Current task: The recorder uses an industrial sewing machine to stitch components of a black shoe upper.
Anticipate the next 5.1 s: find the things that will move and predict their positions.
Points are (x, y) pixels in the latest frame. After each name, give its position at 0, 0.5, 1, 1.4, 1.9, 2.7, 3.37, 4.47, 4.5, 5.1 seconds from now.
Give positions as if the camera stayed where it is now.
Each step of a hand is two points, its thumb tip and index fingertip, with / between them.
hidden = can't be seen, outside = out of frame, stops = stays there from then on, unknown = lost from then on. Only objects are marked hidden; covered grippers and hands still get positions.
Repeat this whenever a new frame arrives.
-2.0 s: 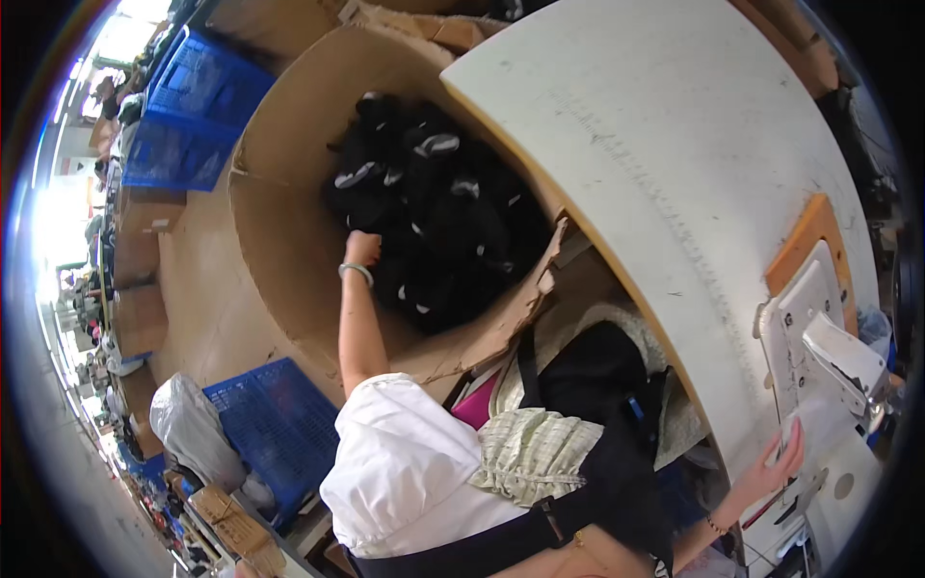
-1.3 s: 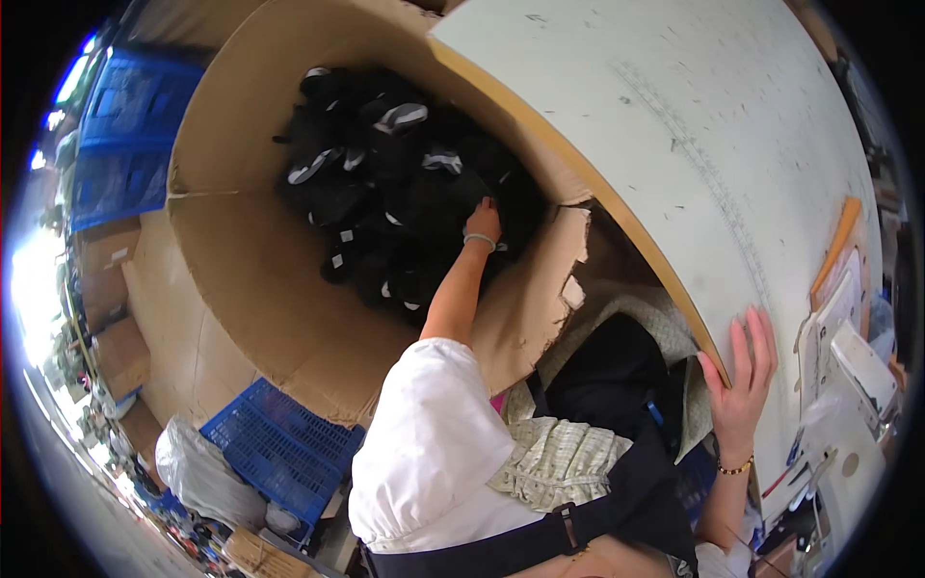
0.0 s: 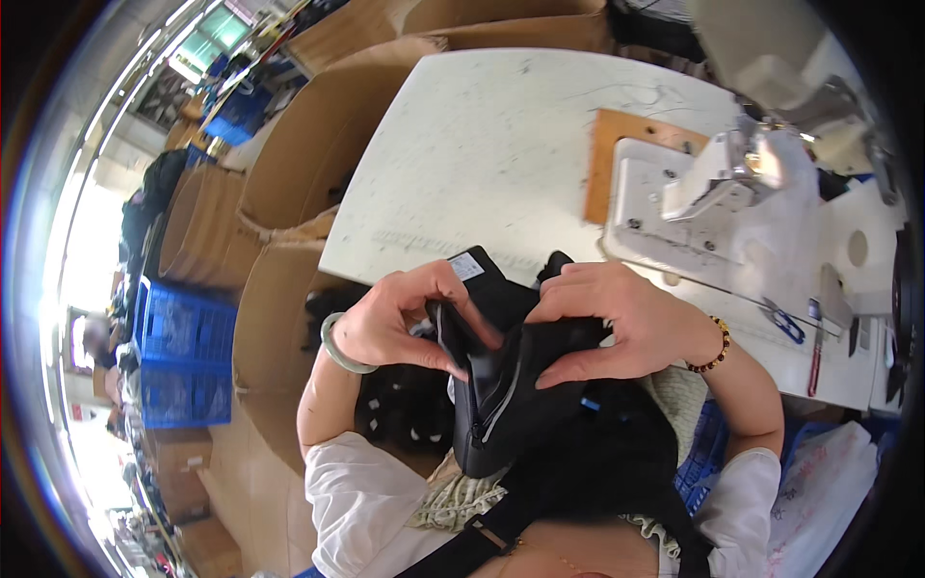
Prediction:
black shoe upper: (509, 354) (573, 284) (589, 131) (625, 155) (654, 146) (686, 162) (705, 190) (703, 203) stops
left hand: (462, 377)/(469, 312) (572, 229)/(567, 194) (605, 203)/(597, 124) (624, 116)/(630, 99) (643, 111)/(647, 111) (644, 146)/(668, 132) (662, 170)/(688, 151) (653, 179)/(686, 160) stops
right hand: (548, 384)/(530, 327) (619, 294)/(633, 292) (629, 164)/(606, 157) (763, 169)/(758, 154) (736, 162)/(745, 157) (758, 199)/(758, 174) (745, 215)/(757, 210) (750, 226)/(763, 221) (749, 227)/(762, 221) (754, 227)/(761, 212)

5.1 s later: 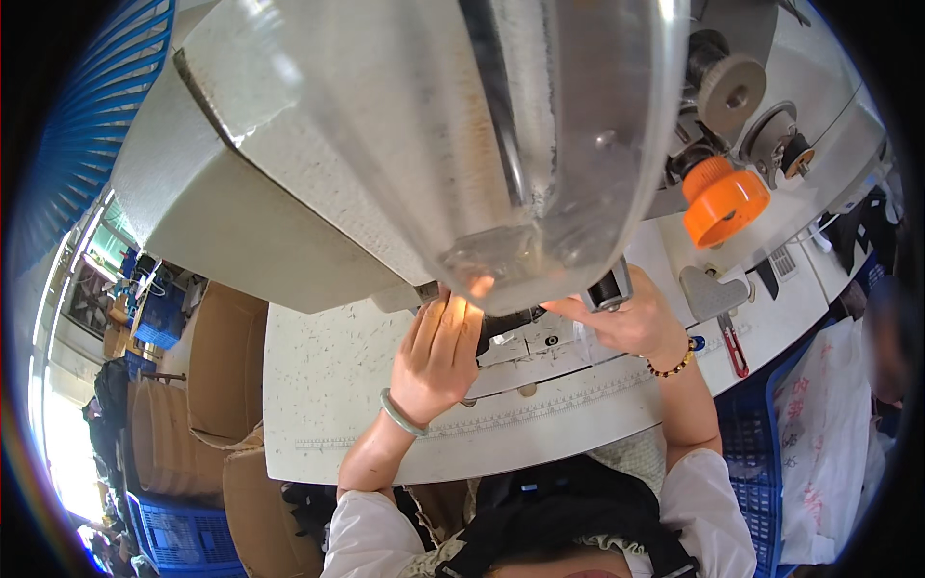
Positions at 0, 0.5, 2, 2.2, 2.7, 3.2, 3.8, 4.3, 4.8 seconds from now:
black shoe upper: (503, 324) (493, 321) (473, 314) (474, 298) (469, 273) (497, 297) (510, 314) stops
left hand: (451, 323)/(471, 294) (451, 322)/(474, 299) (455, 297)/(456, 283) (453, 265)/(451, 239) (440, 252)/(438, 237) (452, 297)/(471, 283) (462, 318)/(485, 302) (469, 317)/(485, 308) (468, 322)/(486, 310)
right hand: (569, 309)/(563, 297) (576, 292)/(556, 290) (566, 274)/(548, 262) (554, 241)/(582, 191) (534, 231)/(530, 221) (562, 260)/(538, 245) (569, 290)/(557, 273) (572, 286)/(558, 271) (578, 278)/(556, 267)

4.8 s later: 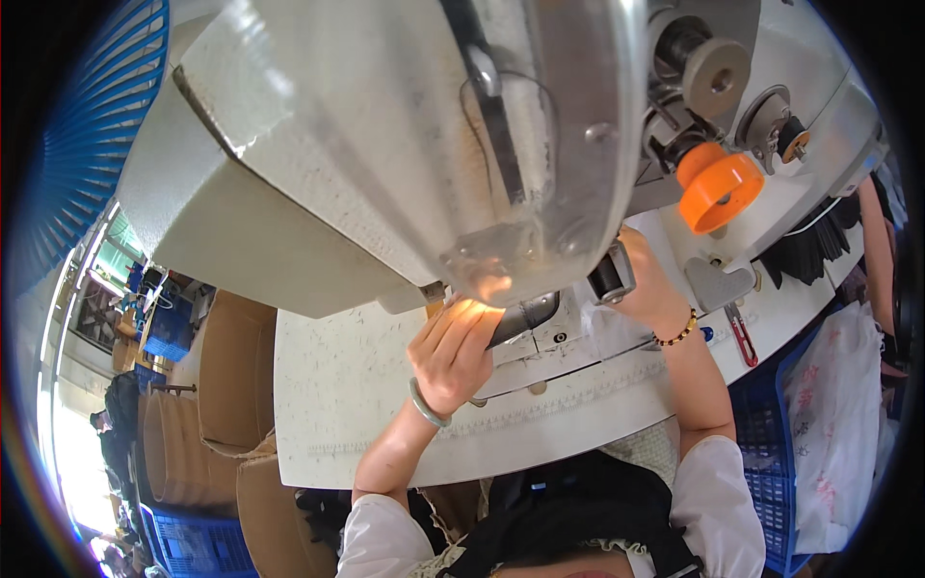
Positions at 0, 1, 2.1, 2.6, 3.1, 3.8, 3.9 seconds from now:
black shoe upper: (522, 315) (521, 302) (512, 302) (505, 288) (502, 289) stops
left hand: (475, 322)/(492, 309) (480, 314)/(496, 306) (474, 305)/(492, 295) (472, 303)/(493, 288) (469, 301)/(483, 290) (465, 285)/(469, 287) (464, 286)/(469, 287)
right hand: (582, 273)/(559, 263) (556, 311)/(559, 283) (538, 314)/(553, 295) (540, 312)/(544, 290) (550, 295)/(543, 278) (551, 297)/(543, 272) (549, 290)/(542, 266)

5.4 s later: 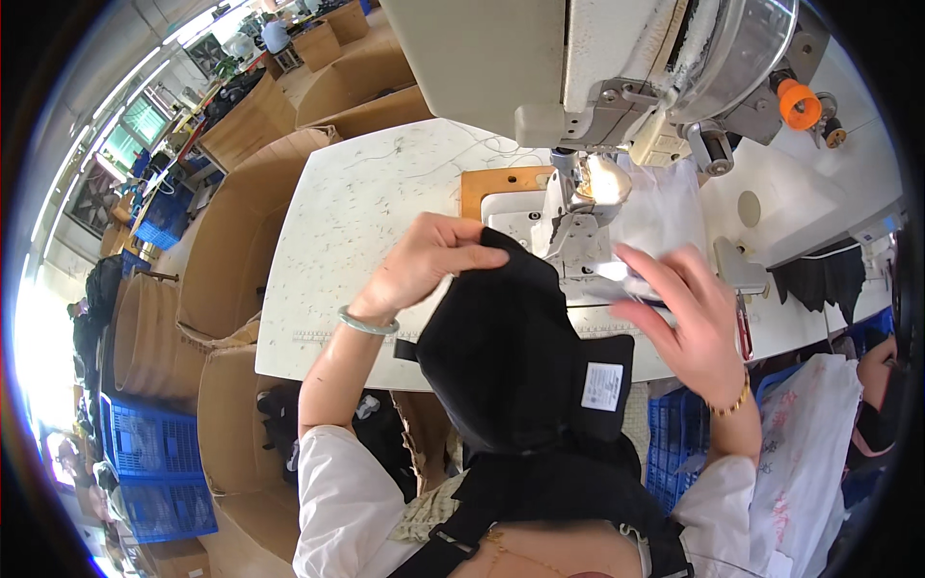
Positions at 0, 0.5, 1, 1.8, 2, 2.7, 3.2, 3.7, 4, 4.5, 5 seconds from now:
black shoe upper: (506, 354) (517, 359) (521, 362) (521, 350) (520, 350) (508, 340) (249, 277) hidden hidden hidden hidden
black shoe upper: hidden hidden hidden hidden hidden hidden hidden hidden (292, 454) (285, 430) (247, 388)
blue thread snips: (647, 292) (564, 272) (583, 275) (510, 277) (507, 285) (580, 278) (660, 299) (685, 308) stops
left hand: (497, 255)/(491, 263) (511, 263)/(515, 274) (513, 266)/(526, 266) (471, 299)/(467, 281) (467, 301)/(468, 288) (426, 288)/(428, 279) (245, 355)/(248, 358) (364, 499)/(367, 503) (307, 452)/(311, 451) (276, 444)/(274, 442) (178, 405)/(175, 388)
right hand: (627, 310)/(635, 258) (576, 291)/(578, 255) (581, 289)/(593, 256) (508, 301)/(519, 270) (507, 305)/(519, 270) (568, 294)/(578, 254) (661, 305)/(664, 285) (482, 373)/(454, 339) (400, 377)/(360, 355) (395, 381)/(372, 368) (351, 374)/(324, 324)

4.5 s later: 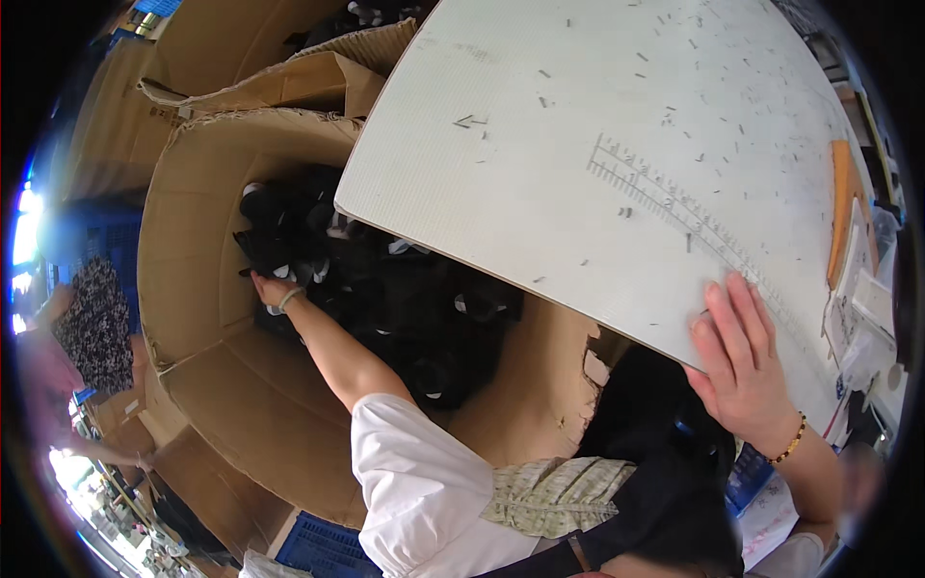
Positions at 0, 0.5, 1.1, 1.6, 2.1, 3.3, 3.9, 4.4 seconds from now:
black shoe upper: (275, 253) (536, 507) (853, 467) (853, 441) hidden hidden hidden hidden
right hand: (703, 350)/(695, 317) (778, 395)/(868, 327) (860, 412)/(856, 406) (864, 397)/(867, 373) unknown

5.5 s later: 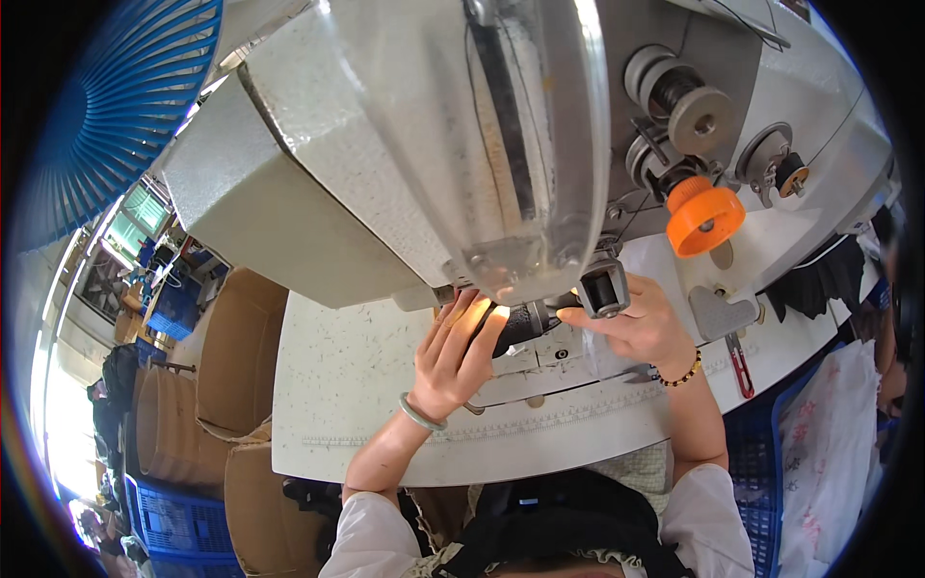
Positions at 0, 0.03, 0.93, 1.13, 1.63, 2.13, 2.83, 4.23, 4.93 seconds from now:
black shoe upper: (517, 324) (518, 324) (520, 331) (512, 331) (497, 342) (503, 325) (499, 315) (565, 291) (495, 298)
left hand: (476, 322)/(492, 309) (478, 321)/(493, 308) (486, 324)/(498, 319) (477, 321)/(494, 320) (475, 324)/(495, 314) (474, 316)/(486, 305) (476, 303)/(479, 296) (454, 255)/(455, 237) (448, 299)/(459, 280)
right hand: (592, 326)/(573, 313) (593, 326)/(572, 314) (585, 323)/(569, 313) (587, 317)/(569, 309) (598, 297)/(573, 298) (588, 288)/(565, 284) (587, 289)/(568, 276) (547, 253)/(541, 243) (567, 280)/(539, 263)

